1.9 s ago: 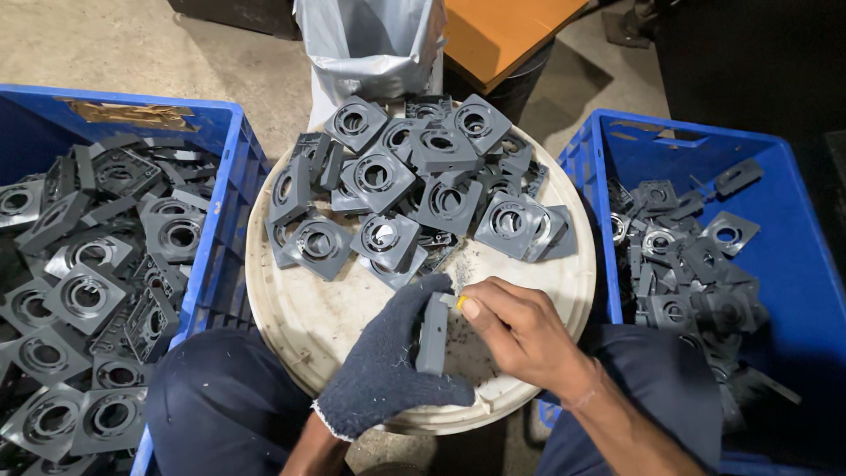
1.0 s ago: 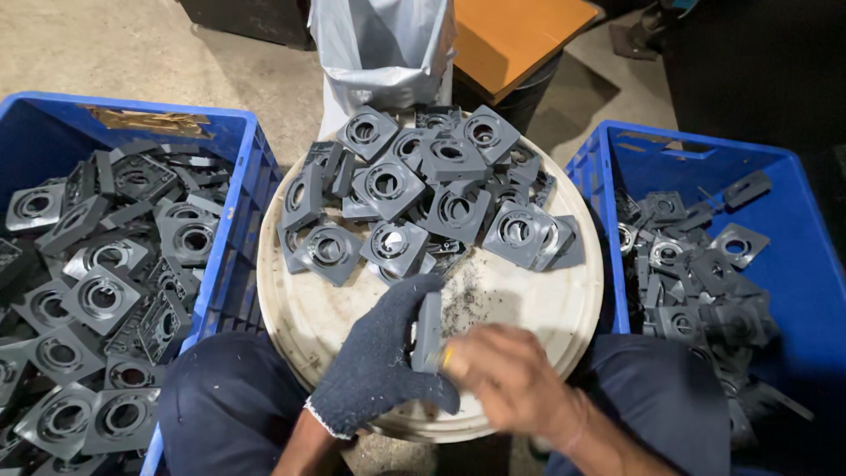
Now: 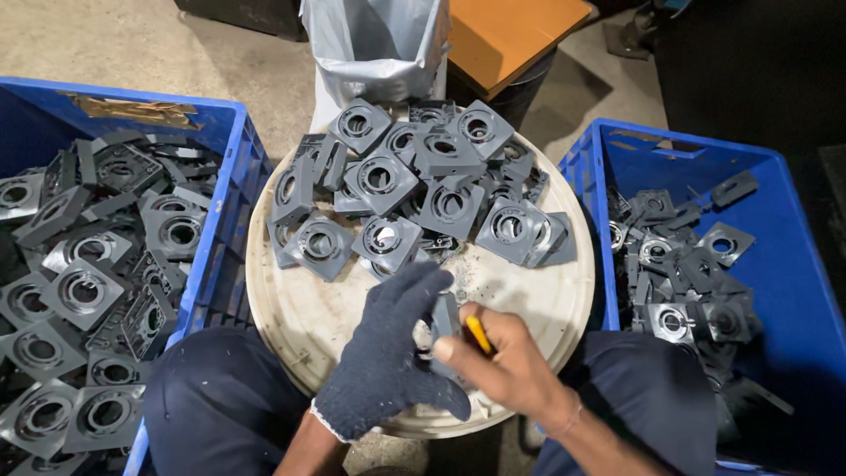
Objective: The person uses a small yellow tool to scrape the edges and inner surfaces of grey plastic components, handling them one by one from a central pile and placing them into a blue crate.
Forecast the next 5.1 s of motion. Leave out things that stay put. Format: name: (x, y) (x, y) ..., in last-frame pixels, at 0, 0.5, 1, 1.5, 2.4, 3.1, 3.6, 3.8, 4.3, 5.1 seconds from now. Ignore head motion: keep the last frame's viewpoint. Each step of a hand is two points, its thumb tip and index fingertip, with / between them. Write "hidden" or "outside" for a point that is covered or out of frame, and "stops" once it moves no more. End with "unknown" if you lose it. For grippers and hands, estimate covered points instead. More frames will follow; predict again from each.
small yellow scraping tool: (477, 333) (465, 312) (449, 328) (476, 301) (484, 320) (477, 334) (459, 324) stops
grey square plastic component: (444, 331) (404, 313) (405, 332) (53, 207) (107, 253) stops
grey square plastic component: (320, 246) (320, 246) (320, 246) (320, 246) (446, 324) (405, 309) (443, 338) (436, 336) stops
left hand: (468, 403)/(438, 270) (390, 287)/(393, 255) (393, 301)/(400, 271) (302, 265)/(274, 243) (438, 381)/(425, 275) (434, 343)/(412, 262) (464, 385)/(437, 287) (459, 385)/(433, 291) (464, 370)/(432, 286) (457, 378)/(427, 291)
right hand: (445, 349)/(459, 354) (460, 325)/(461, 302) (425, 372)/(461, 328) (464, 307)/(484, 317) (448, 331)/(456, 338) (458, 335)/(447, 296) (421, 387)/(463, 316) (418, 378)/(460, 327) (433, 378)/(469, 336) (425, 369)/(462, 324)

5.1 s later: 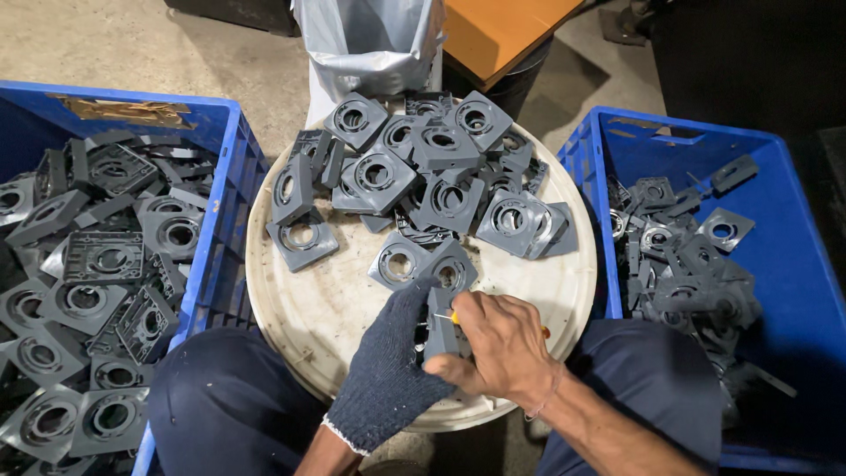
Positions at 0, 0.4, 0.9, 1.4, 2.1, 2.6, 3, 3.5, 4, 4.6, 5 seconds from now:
small yellow scraping tool: (457, 317) (456, 339) (475, 347) (456, 354) (466, 303) (466, 302) (468, 299) (461, 361) (463, 343) (465, 326) (515, 270)
grey square plastic component: (440, 328) (432, 320) (429, 306) (429, 322) (439, 337) (441, 332) (439, 339) (428, 328) (426, 314) (426, 333) (234, 242)
left hand: (461, 372)/(429, 286) (456, 359)/(421, 275) (426, 326)/(411, 288) (436, 297)/(448, 268) (471, 398)/(449, 289) (471, 399)/(441, 276) (471, 412)/(446, 284) (464, 409)/(437, 274) (402, 295)/(401, 258) (410, 304)/(408, 275) (354, 289)/(326, 252)
right hand: (429, 364)/(464, 318) (429, 351)/(469, 344) (439, 350)/(457, 328) (453, 371)/(438, 326) (476, 305)/(470, 300) (474, 311)/(468, 304) (476, 304)/(471, 301) (469, 357)/(462, 363) (464, 313)/(468, 328) (438, 381)/(475, 319) (491, 272)/(505, 279)

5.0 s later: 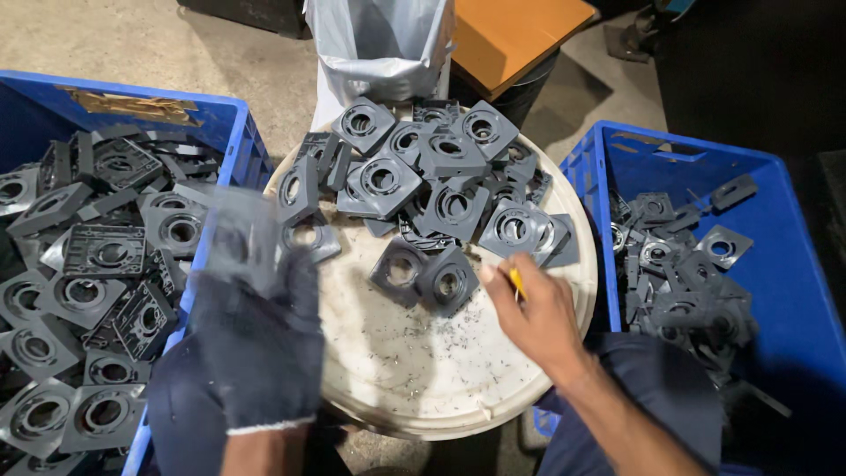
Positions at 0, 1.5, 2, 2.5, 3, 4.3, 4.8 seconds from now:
small yellow scraping tool: (516, 279) (456, 322) (454, 332) (457, 299) (452, 329) hidden hidden
grey square plastic component: (238, 241) (107, 233) stops
grey square plastic component: (447, 282) (439, 330) (423, 316) (430, 330) (420, 328) hidden hidden
left hand: (355, 292)/(329, 253) (453, 370)/(429, 284) (448, 357)/(414, 271) (463, 401)/(435, 284) (458, 415)/(436, 279) (454, 258)/(407, 211) (443, 247)/(398, 198)
right hand: (492, 280)/(505, 287) (419, 370)/(465, 326) (437, 339)/(459, 333) (466, 298)/(460, 298) (464, 329)/(455, 327) unknown

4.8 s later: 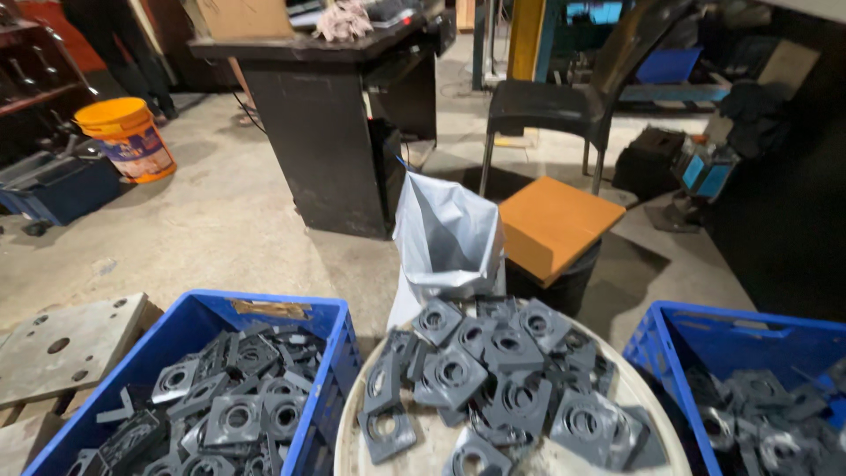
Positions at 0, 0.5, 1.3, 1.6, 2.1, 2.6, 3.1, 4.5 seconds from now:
grey square plastic component: (452, 373) (452, 373) (452, 373) (452, 373) (452, 373) (452, 373) (452, 373) (471, 403)
left hand: (513, 441)/(468, 383) outside/(496, 474) outside outside outside/(479, 455) outside/(479, 466) outside/(474, 471) (438, 462)/(442, 429)

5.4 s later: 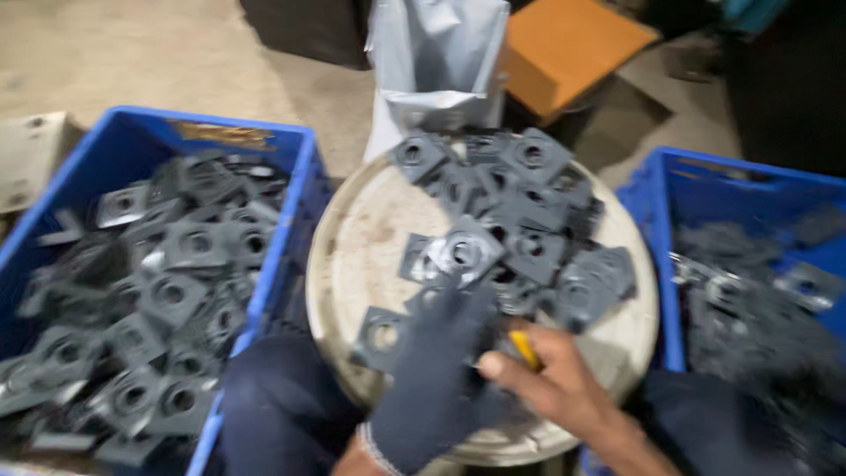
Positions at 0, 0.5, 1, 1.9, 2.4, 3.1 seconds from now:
small yellow scraping tool: (522, 346) (523, 348) (523, 349) (527, 397) (526, 331) (492, 380)
grey square plastic component: (486, 357) (454, 285) (502, 359) (478, 347) (483, 358) (478, 345)
left hand: (500, 374)/(476, 296) (493, 339)/(448, 246) (519, 399)/(494, 293) (438, 319)/(471, 329) (517, 424)/(497, 308) (511, 432)/(483, 296)
right hand: (498, 362)/(507, 365) (551, 321)/(535, 309) (484, 409)/(527, 343) (496, 392)/(510, 356) (541, 337)/(533, 326) (515, 378)/(499, 364)

